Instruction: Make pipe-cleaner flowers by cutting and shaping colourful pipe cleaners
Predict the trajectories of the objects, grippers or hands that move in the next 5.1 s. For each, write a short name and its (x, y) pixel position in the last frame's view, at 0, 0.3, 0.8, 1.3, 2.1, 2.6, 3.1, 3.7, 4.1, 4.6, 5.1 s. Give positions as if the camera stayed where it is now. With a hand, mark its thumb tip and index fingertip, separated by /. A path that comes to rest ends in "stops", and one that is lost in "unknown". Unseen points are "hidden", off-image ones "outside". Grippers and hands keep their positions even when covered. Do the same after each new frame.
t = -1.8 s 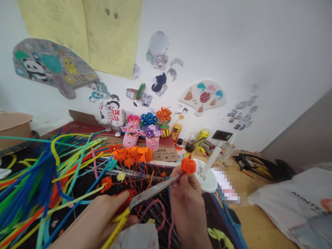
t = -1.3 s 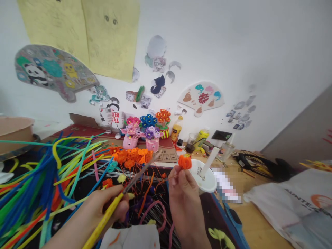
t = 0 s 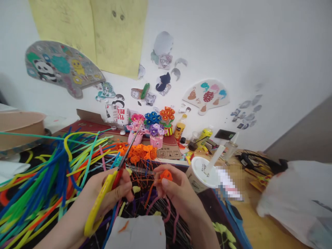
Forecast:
scissors with yellow and red handles: (120, 168) (120, 169) (127, 172) (123, 160) (115, 175) (114, 182) (114, 185) (115, 188) (115, 186) (115, 184) (117, 186)
orange pipe-cleaner flower: (166, 176) (163, 178) (165, 174) (160, 173) (164, 166) (163, 170) (164, 172) (165, 173) (163, 168) (165, 170) (166, 171)
left hand: (139, 185)/(129, 186) (136, 184)/(126, 186) (136, 191)/(127, 187) (128, 170)/(120, 176) (116, 182)/(108, 179) (101, 189)/(108, 182) (104, 194)/(105, 194) (107, 195)/(105, 200) (109, 199)/(106, 196) (113, 197)/(106, 194) unknown
right hand: (161, 179)/(155, 173) (154, 180)/(158, 179) (157, 170)/(158, 175) (155, 178)/(155, 170) (163, 169)/(161, 158) (160, 174)/(159, 163) (162, 174)/(160, 167) (162, 175)/(162, 167) (160, 170)/(160, 163) (162, 171)/(160, 164) (163, 171)/(161, 166)

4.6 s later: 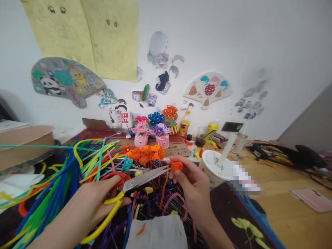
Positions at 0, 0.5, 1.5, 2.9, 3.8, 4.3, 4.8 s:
scissors with yellow and red handles: (127, 186) (130, 187) (135, 189) (137, 189) (127, 186) (120, 184) (119, 180)
orange pipe-cleaner flower: (176, 165) (178, 166) (180, 162) (179, 161) (173, 170) (162, 183) (161, 187)
right hand: (174, 166)/(170, 160) (175, 167)/(172, 161) (178, 163)/(175, 157) (179, 163)/(173, 158) (171, 161)/(170, 170) (155, 183)/(151, 173) (154, 185)/(154, 192)

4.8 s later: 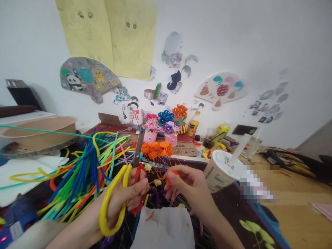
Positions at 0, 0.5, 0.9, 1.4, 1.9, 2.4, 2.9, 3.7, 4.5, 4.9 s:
scissors with yellow and red handles: (134, 166) (140, 172) (144, 175) (145, 177) (146, 179) (147, 180) (148, 181) (145, 176) (148, 180) (148, 181)
orange pipe-cleaner flower: (172, 176) (180, 167) (189, 160) stops
right hand: (165, 173)/(164, 181) (179, 160)/(173, 166) (194, 155)/(182, 152) (195, 155)/(182, 152) (195, 155)/(182, 153) (195, 154)/(181, 153) (195, 155)/(182, 153) (192, 152)/(183, 157) (194, 154)/(183, 160) (188, 156)/(183, 155)

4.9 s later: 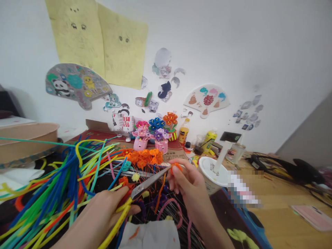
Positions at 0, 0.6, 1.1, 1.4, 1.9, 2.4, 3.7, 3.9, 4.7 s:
scissors with yellow and red handles: (134, 194) (134, 190) (136, 193) (136, 193) (136, 195) hidden (129, 195) (127, 192) (121, 180)
orange pipe-cleaner flower: (176, 169) (175, 167) (175, 167) (175, 167) (174, 168) (175, 168) (163, 178) (160, 179) (169, 184)
left hand: (134, 204)/(124, 214) (133, 201)/(129, 204) (135, 201)/(129, 211) (136, 200)/(131, 209) (135, 200)/(129, 215) unknown
right hand: (174, 165)/(170, 164) (177, 162)/(171, 160) (176, 164)/(173, 164) (176, 163)/(173, 165) (175, 163)/(173, 165) (177, 161)/(176, 168) (162, 171)/(158, 172) (156, 178)/(153, 175) (167, 173)/(162, 186)

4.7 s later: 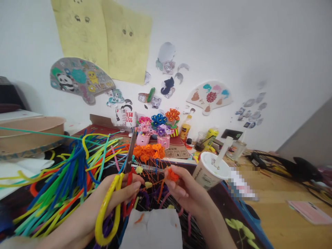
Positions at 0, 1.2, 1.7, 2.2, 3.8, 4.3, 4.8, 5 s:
scissors with yellow and red handles: (126, 170) (117, 165) (135, 178) (137, 179) hidden (138, 182) stops
orange pipe-cleaner flower: (172, 174) (172, 163) (180, 157) stops
left hand: (143, 183)/(140, 186) (129, 165)/(128, 173) (140, 189)/(129, 188) (138, 188)/(129, 191) unknown
right hand: (170, 165)/(165, 176) (169, 164)/(165, 164) (180, 157)/(175, 162) (184, 156)/(176, 158) (185, 155)/(176, 156) stops

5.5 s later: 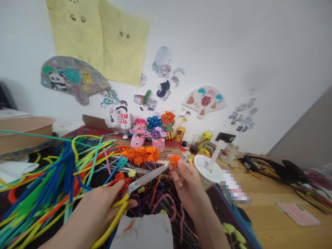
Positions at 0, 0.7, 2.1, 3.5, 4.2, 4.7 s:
scissors with yellow and red handles: (131, 188) (131, 187) (132, 188) (133, 186) (132, 185) (124, 176)
left hand: (126, 198)/(123, 199) (128, 199)/(124, 199) (129, 197)/(119, 204) (126, 195)/(122, 199) (125, 197)/(123, 196) (118, 182)/(113, 179)
right hand: (178, 160)/(171, 160) (179, 158)/(173, 157) (176, 161)/(168, 158) (175, 161)/(168, 162) (176, 160)/(170, 163) (178, 157)/(172, 168)

